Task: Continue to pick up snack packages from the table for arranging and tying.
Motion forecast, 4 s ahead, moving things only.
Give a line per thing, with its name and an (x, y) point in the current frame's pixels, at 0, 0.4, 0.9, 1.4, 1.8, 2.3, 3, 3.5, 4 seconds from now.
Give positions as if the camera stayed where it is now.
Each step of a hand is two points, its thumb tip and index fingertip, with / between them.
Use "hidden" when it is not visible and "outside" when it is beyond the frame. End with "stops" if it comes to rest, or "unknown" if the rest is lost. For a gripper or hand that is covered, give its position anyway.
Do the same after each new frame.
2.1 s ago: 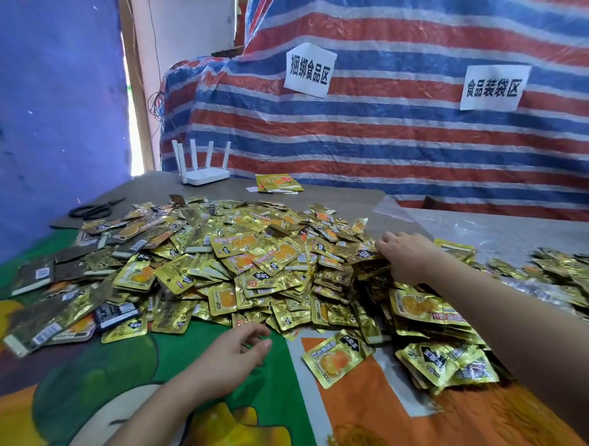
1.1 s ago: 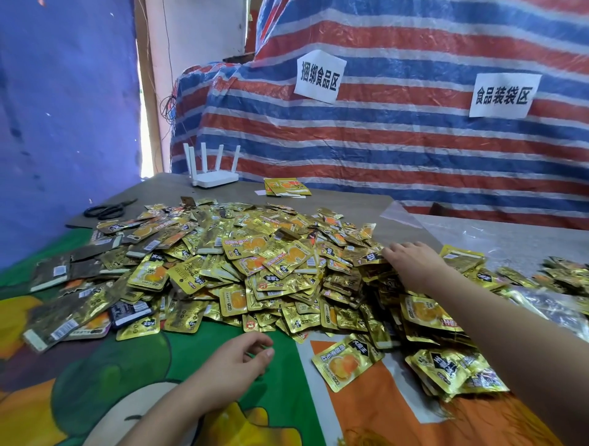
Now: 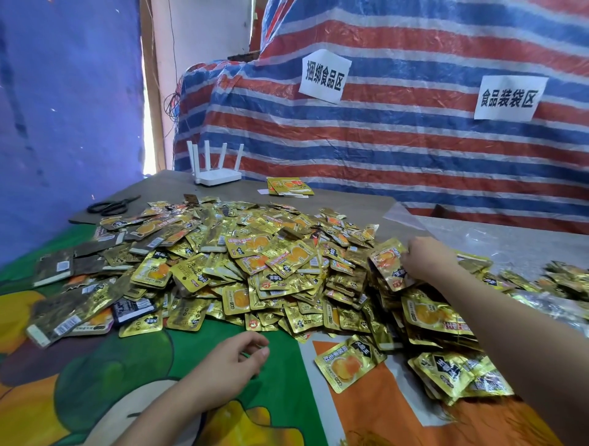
bundle of gold snack packets: hidden hidden hidden hidden hidden (266, 250) (258, 256) (266, 250) (205, 245)
left hand: (267, 346)/(272, 343) (267, 348)/(272, 344) (265, 348)/(270, 346) (266, 343)/(270, 342) (251, 273)/(251, 283) (257, 256)/(254, 229) (261, 256)/(251, 240) (249, 262)/(248, 242) (205, 253)/(194, 219)
right hand: (410, 253)/(413, 258) (384, 261)/(385, 252) (376, 269)/(385, 258) (375, 261)/(390, 257) (323, 256)/(314, 257) (291, 260)/(272, 246) (290, 259)/(274, 257) (291, 253)/(271, 244) (292, 248)/(299, 244)

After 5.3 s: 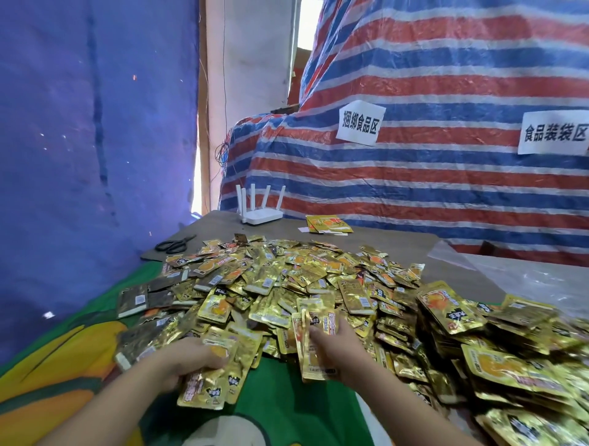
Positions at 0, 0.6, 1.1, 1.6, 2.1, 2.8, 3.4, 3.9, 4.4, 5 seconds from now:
bundle of gold snack packets: (313, 345) (284, 385) (308, 415) (303, 418) (301, 428) (302, 428) (302, 427) (302, 429) (304, 431) (311, 443)
yellow rubber band: hidden hidden hidden hidden hidden outside outside (436, 440) (374, 412) (298, 404)
left hand: (227, 370)/(216, 366) (292, 385)/(273, 365) (312, 441)/(302, 395) (298, 440)/(299, 409) (307, 441)/(296, 410) (307, 441)/(295, 409) (307, 439)/(295, 409) (306, 439)/(295, 405) (310, 440)/(296, 400) (319, 443)/(308, 410)
right hand: (308, 327)/(332, 314) (311, 342)/(305, 332) (290, 414)/(304, 395) (297, 425)/(300, 406) outside outside outside (435, 437)/(424, 427) (379, 415)/(371, 394) (291, 434)/(294, 384)

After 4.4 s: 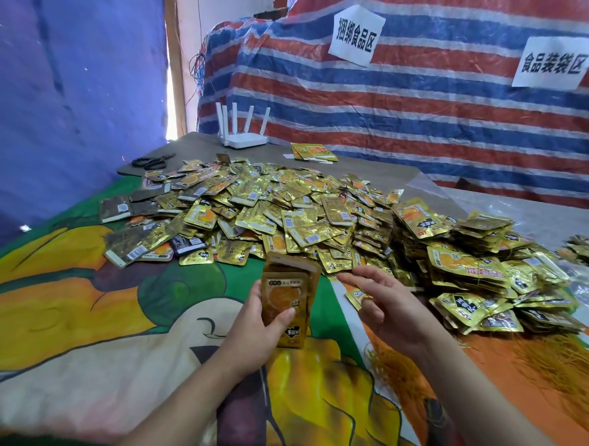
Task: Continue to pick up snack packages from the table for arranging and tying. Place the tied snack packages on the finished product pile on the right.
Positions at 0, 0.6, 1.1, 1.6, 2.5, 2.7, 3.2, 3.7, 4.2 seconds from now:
bundle of gold snack packets: (288, 301) (296, 303) (261, 279) (301, 283) (450, 212) (479, 205) (390, 220) (387, 233) (387, 228)
yellow rubber band: (348, 287) (284, 278) (277, 286) (301, 287) (448, 214) (476, 208) hidden hidden hidden
left hand: (293, 310)/(281, 282) (300, 309)/(292, 283) (267, 288)/(261, 270) (306, 285)/(303, 270) (294, 262)/(299, 261) (293, 267)/(298, 266) (295, 272)/(299, 271) (297, 272)/(301, 273) (288, 246)/(290, 253)
right hand: (352, 287)/(347, 275) (277, 298)/(280, 264) (288, 279)/(294, 274) (303, 274)/(300, 267) (454, 205)/(455, 211) (480, 196)/(482, 206) (387, 214)/(394, 211) (382, 217)/(391, 208) (334, 250)/(336, 258)

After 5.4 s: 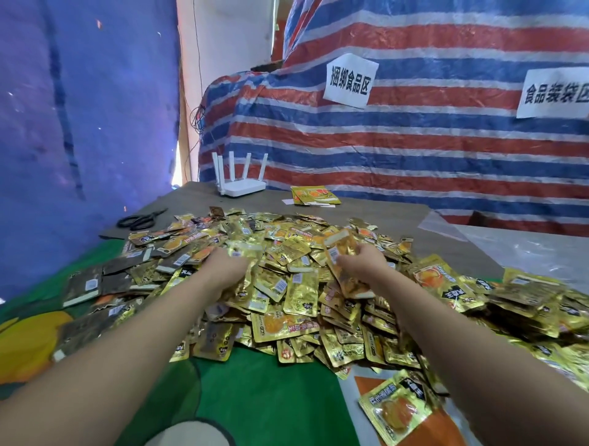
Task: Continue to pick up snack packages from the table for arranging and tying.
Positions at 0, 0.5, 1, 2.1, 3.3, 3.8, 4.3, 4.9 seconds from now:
bundle of gold snack packets: (348, 265) (330, 271) (316, 296) (279, 319) (230, 383) (210, 395) (211, 396) (255, 425)
left hand: (247, 259)/(226, 256) (270, 283)/(263, 264) (283, 276)/(278, 274) (260, 313)/(236, 295) (203, 371)/(179, 338) (178, 380)/(179, 351) (183, 368)/(175, 342) (255, 410)/(245, 383)
right hand: (337, 260)/(341, 260) (327, 273)/(340, 274) (323, 285)/(346, 278) (300, 291)/(307, 287) (250, 364)/(262, 367) (216, 379)/(210, 387) (221, 385)/(219, 379) (269, 388)/(263, 373)

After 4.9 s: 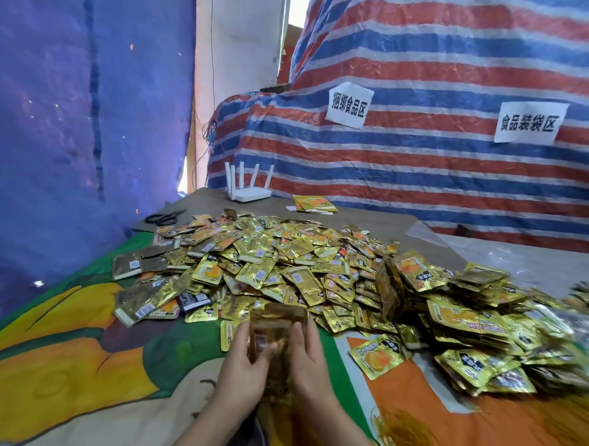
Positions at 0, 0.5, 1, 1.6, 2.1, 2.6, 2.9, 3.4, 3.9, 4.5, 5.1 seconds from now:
bundle of gold snack packets: (277, 348) (285, 361) (284, 371) (281, 375) stops
yellow rubber band: hidden hidden hidden hidden hidden hidden (370, 420) (373, 407) (390, 379) (373, 377) (360, 365)
left hand: (276, 341)/(270, 321) (280, 379)/(272, 324) (291, 389)/(280, 357) (291, 385)/(279, 355) (292, 385)/(282, 356) (292, 385)/(281, 355) (292, 384)/(282, 354) stops
right hand: (288, 321)/(282, 316) (276, 368)/(279, 350) (293, 368)/(286, 355) (370, 410)/(377, 409) (372, 408)/(379, 416) (376, 402)/(381, 413) (362, 417)/(369, 421) (373, 400)/(373, 409) (391, 367)/(380, 363) (372, 381)/(371, 369) (354, 371)/(357, 359)

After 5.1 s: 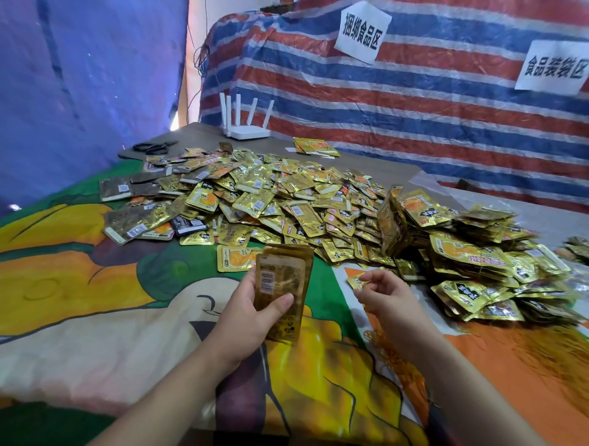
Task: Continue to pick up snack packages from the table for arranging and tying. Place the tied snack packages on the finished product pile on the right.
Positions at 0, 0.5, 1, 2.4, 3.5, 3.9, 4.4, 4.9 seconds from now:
bundle of gold snack packets: (282, 292) (278, 289) (273, 291) (284, 304) (261, 284) (273, 289) (301, 284) (347, 271)
yellow rubber band: (359, 288) (322, 288) (314, 282) (321, 261) (270, 295) (274, 294) (301, 289) (346, 273)
left hand: (289, 295)/(282, 272) (280, 287)/(288, 271) (277, 288)/(286, 271) (293, 304)/(286, 276) (270, 280)/(260, 266) (284, 287)/(275, 266) (307, 291)/(299, 261) (348, 242)/(342, 235)
right hand: (352, 293)/(356, 283) (317, 283)/(324, 271) (309, 276)/(315, 270) (332, 240)/(314, 250) (276, 298)/(285, 289) (289, 279)/(288, 264) (308, 279)/(305, 271) (353, 257)/(355, 251)

